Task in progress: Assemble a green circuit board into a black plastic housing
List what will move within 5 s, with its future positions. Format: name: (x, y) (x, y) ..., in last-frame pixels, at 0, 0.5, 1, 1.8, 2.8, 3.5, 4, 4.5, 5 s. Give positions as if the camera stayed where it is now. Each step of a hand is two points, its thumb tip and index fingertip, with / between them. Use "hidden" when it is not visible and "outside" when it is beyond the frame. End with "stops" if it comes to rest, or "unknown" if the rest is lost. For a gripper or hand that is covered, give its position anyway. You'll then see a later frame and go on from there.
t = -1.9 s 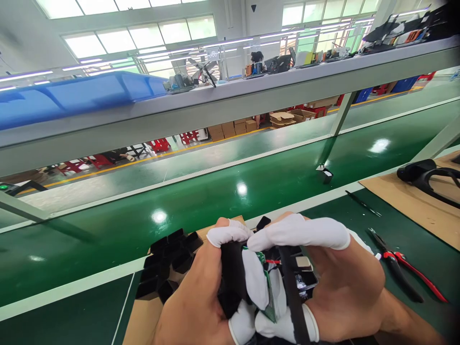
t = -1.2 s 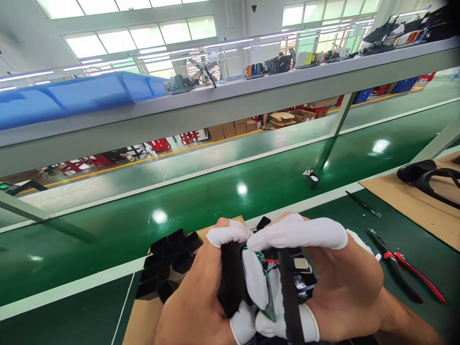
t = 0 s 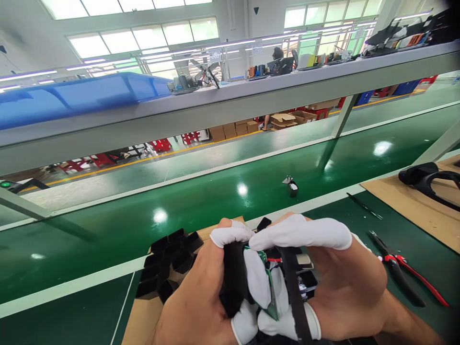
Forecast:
black plastic charger housing with green circuit board and end cap: (262, 282) (262, 282) (263, 282) (263, 283) (261, 270) (237, 257) (228, 256) (237, 237) (259, 252)
left hand: (260, 309)/(254, 239) (255, 305)/(252, 239) (258, 307)/(256, 239) (273, 331)/(252, 234) (273, 304)/(260, 236) (256, 303)/(252, 237) (197, 234)/(228, 221) (225, 242)/(230, 217) (271, 283)/(239, 226)

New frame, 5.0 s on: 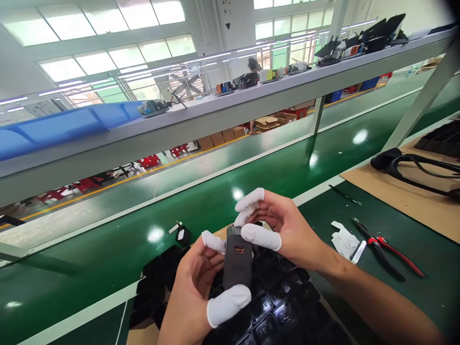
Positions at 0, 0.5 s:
right hand: (235, 239)/(239, 212) (238, 252)/(239, 218)

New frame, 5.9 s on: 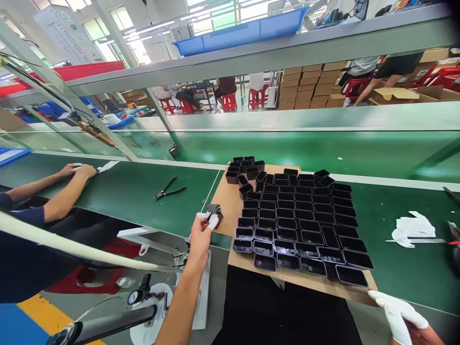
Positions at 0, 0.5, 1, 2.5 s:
black plastic charger housing with green circuit board and end cap: (213, 215) (216, 215) (230, 236) (259, 255)
left hand: (217, 217)/(212, 214) (219, 220)/(213, 213) (230, 245)/(225, 242) (255, 267)/(254, 265)

